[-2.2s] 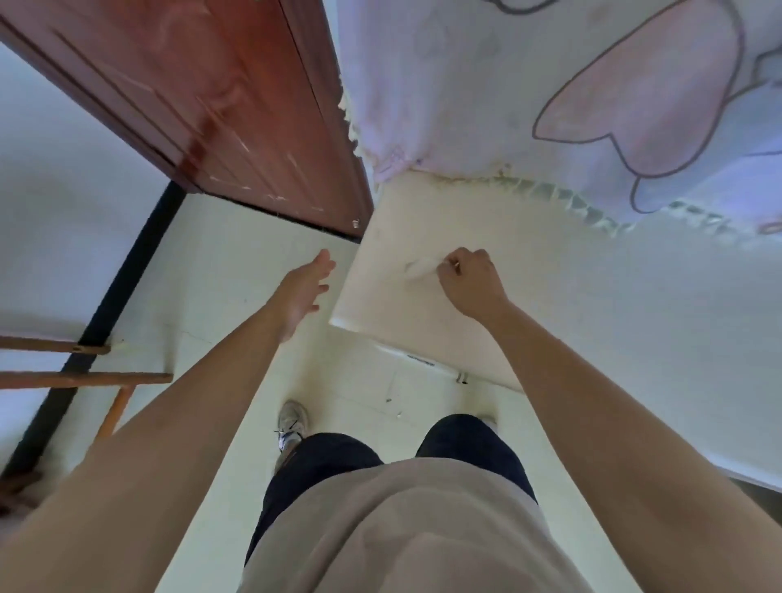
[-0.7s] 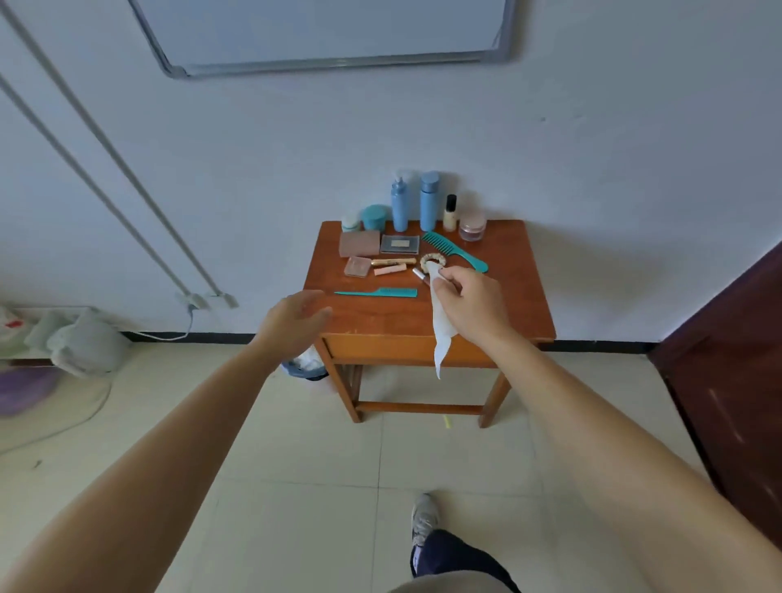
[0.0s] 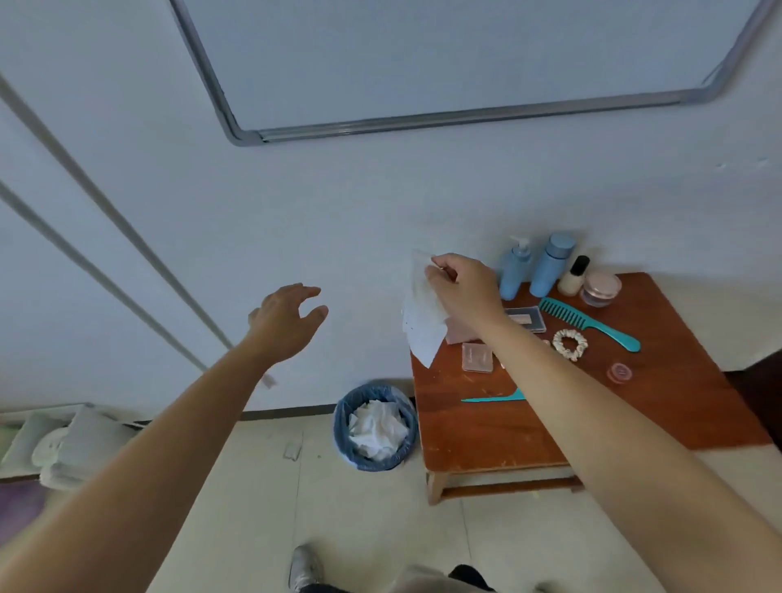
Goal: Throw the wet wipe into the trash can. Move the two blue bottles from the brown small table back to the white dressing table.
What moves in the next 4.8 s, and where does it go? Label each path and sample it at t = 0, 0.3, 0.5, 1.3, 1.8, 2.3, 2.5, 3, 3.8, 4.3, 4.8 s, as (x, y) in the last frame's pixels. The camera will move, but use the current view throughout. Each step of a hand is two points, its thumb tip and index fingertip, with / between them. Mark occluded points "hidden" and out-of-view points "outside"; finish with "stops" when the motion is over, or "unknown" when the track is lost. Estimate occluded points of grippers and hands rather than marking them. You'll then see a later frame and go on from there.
white wet wipe: (423, 313) (383, 335) (365, 375) (392, 428) (379, 432) (379, 432) (379, 432) hidden hidden hidden hidden
blue pump bottle: (513, 270) (513, 270) (513, 270) (513, 270) (513, 270) (513, 270) (513, 270) (513, 270) (513, 265) (526, 228) outside
blue bottle with round cap: (550, 265) (550, 265) (550, 265) (550, 265) (550, 265) (550, 265) (550, 265) (550, 265) (550, 259) (599, 231) outside
left hand: (324, 304)/(317, 287) (289, 320)/(291, 308) (296, 368)/(300, 358) (333, 466)/(342, 441) (315, 389)/(314, 365) (328, 240)/(327, 202) (395, 238)/(387, 194) (547, 272)/(532, 227) (531, 266)/(511, 255) (552, 231)/(521, 210) outside
right hand: (430, 266)/(428, 262) (370, 298)/(372, 305) (358, 343)/(359, 350) (380, 457)/(376, 433) (357, 390)/(369, 368) (416, 271)/(448, 232) (524, 273)/(569, 225) (664, 264)/(703, 224) (548, 259)/(566, 235) (603, 221)/(626, 198) outside

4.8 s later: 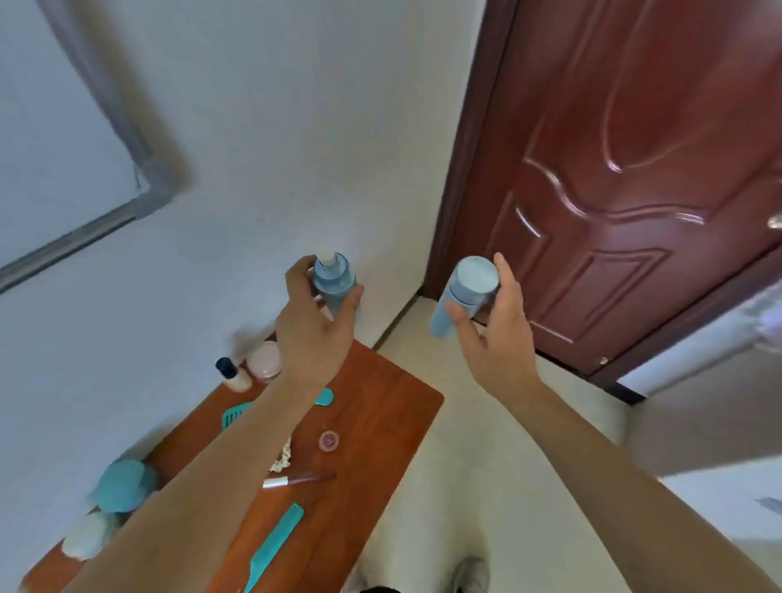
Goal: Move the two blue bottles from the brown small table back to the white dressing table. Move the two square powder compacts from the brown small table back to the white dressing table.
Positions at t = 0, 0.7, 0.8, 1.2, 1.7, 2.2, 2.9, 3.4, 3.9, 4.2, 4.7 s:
blue pump bottle: (334, 281) outside outside outside outside outside outside stops
blue bottle with round cap: (464, 293) outside outside outside outside outside outside outside stops
left hand: (359, 287)/(316, 257) outside outside outside outside outside outside outside outside outside outside
right hand: (455, 299)/(501, 256) outside outside outside outside outside outside outside outside outside outside

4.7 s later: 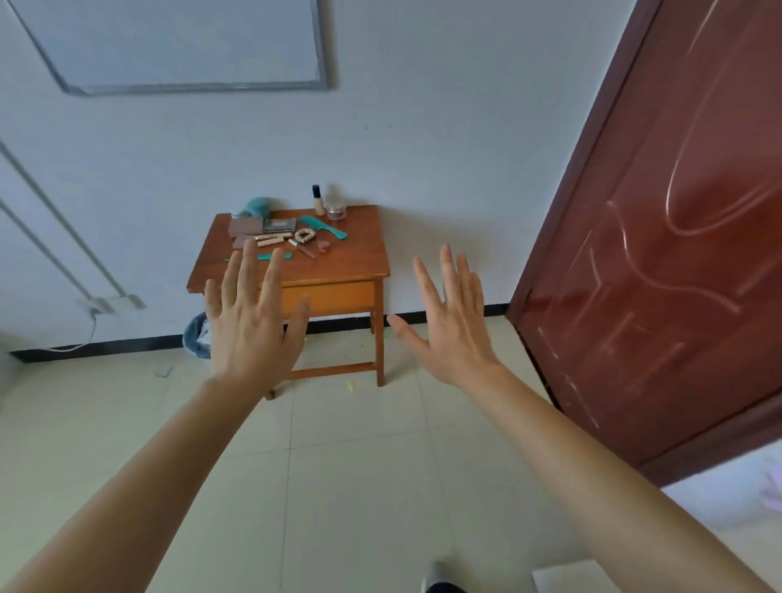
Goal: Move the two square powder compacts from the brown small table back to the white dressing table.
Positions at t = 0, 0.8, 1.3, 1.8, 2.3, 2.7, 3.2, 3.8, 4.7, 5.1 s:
pinkish-brown square compact: (246, 226) (246, 226) (246, 226) (246, 226) (250, 217) (259, 169) (341, 125) (512, 254) outside outside
dark square compact: (280, 225) (280, 225) (280, 225) (280, 225) (284, 217) (303, 183) (390, 174) (557, 417) outside outside
left hand: (304, 299)/(278, 250) (260, 202)/(246, 183) (241, 212)/(240, 198) (252, 230)/(254, 221) (252, 227)/(253, 206) (258, 184)/(258, 164) (337, 141)/(345, 126) (490, 284)/(530, 252) outside outside
right hand: (394, 313)/(422, 257) (315, 204)/(322, 178) (283, 209)/(282, 200) (277, 229)/(272, 217) (283, 218)/(285, 209) (298, 186)/(305, 176) (372, 178)/(392, 165) (508, 404)/(564, 415) unknown

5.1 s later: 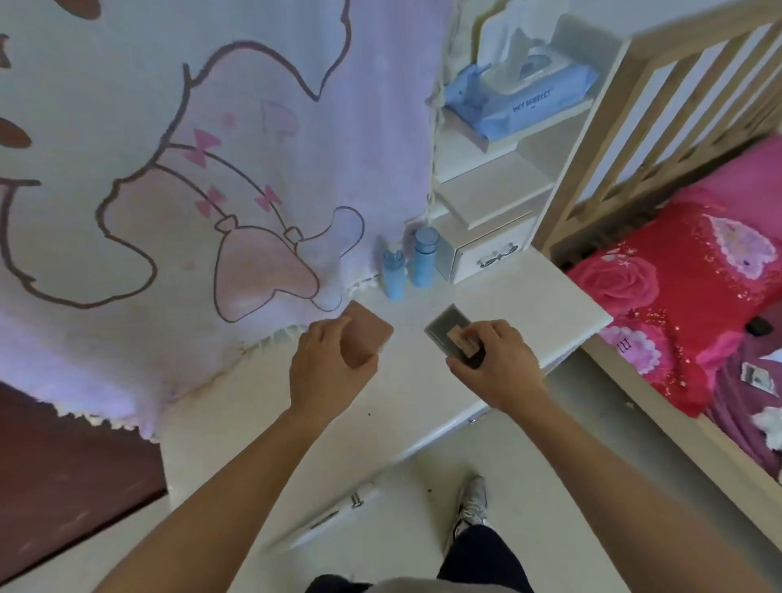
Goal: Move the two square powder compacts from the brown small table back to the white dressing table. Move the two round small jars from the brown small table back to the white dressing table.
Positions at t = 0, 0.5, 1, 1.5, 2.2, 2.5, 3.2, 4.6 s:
pinkish-brown square compact: (363, 333) (407, 331) (418, 317) stops
dark square compact: (456, 336) (461, 317) (446, 306) stops
left hand: (376, 356)/(347, 317) (424, 335)/(396, 328) (423, 317)/(407, 313) (386, 303)/(367, 289) unknown
right hand: (452, 359)/(467, 334) (461, 324)/(470, 309) (445, 310)/(454, 301) (440, 289)/(439, 284) outside unknown

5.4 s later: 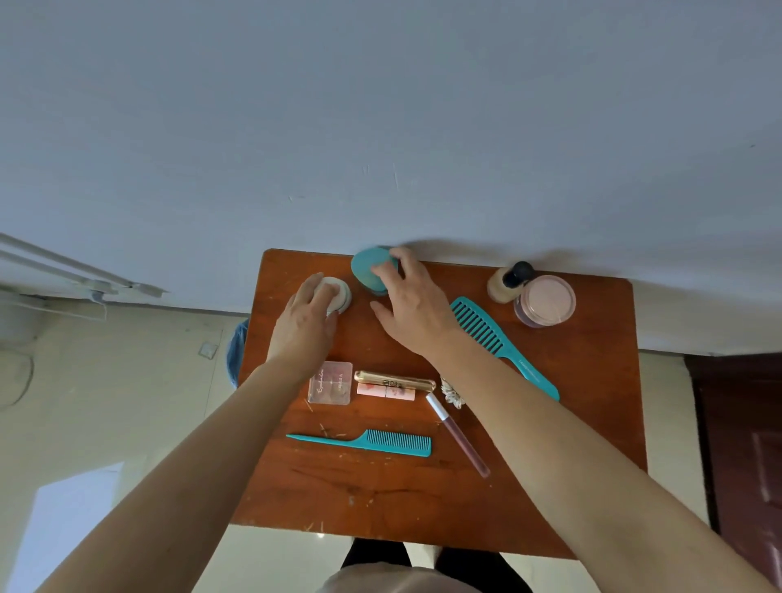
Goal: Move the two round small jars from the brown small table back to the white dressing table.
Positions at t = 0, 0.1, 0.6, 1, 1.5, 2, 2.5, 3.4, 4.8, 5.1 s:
small white round jar: (334, 295) (332, 300) (354, 299) (591, 256) hidden hidden hidden hidden outside outside
teal round jar: (373, 269) (372, 268) (467, 321) outside hidden hidden hidden hidden outside outside
left hand: (330, 313)/(332, 289) (331, 317)/(330, 294) (372, 329)/(350, 285) (617, 330)/(645, 229) unknown
right hand: (374, 302)/(380, 272) (372, 298)/(380, 271) (446, 351)/(482, 307) outside unknown

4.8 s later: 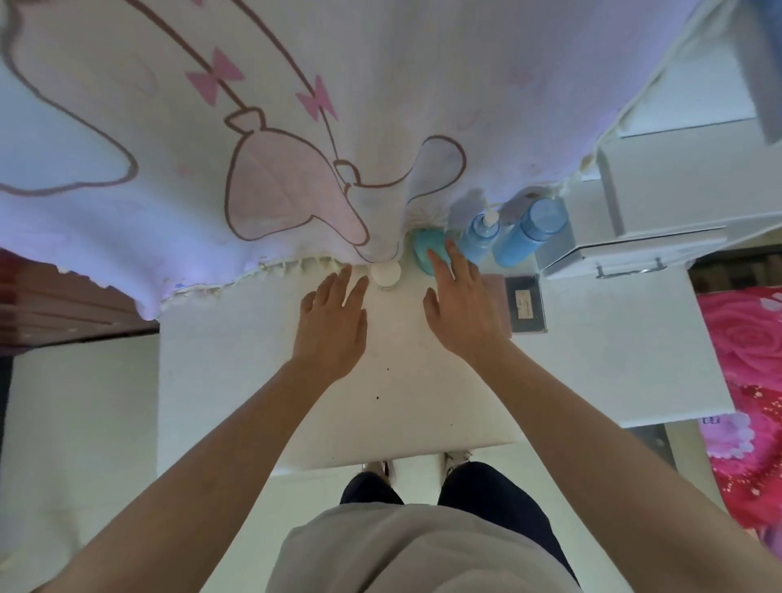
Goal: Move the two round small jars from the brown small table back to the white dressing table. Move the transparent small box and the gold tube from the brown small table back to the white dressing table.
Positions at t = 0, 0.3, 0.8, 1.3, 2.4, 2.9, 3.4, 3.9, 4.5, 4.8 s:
left hand: (360, 315)/(358, 282) (266, 366)/(231, 327) unknown
right hand: (430, 290)/(433, 251) (371, 302)/(364, 248) outside unknown

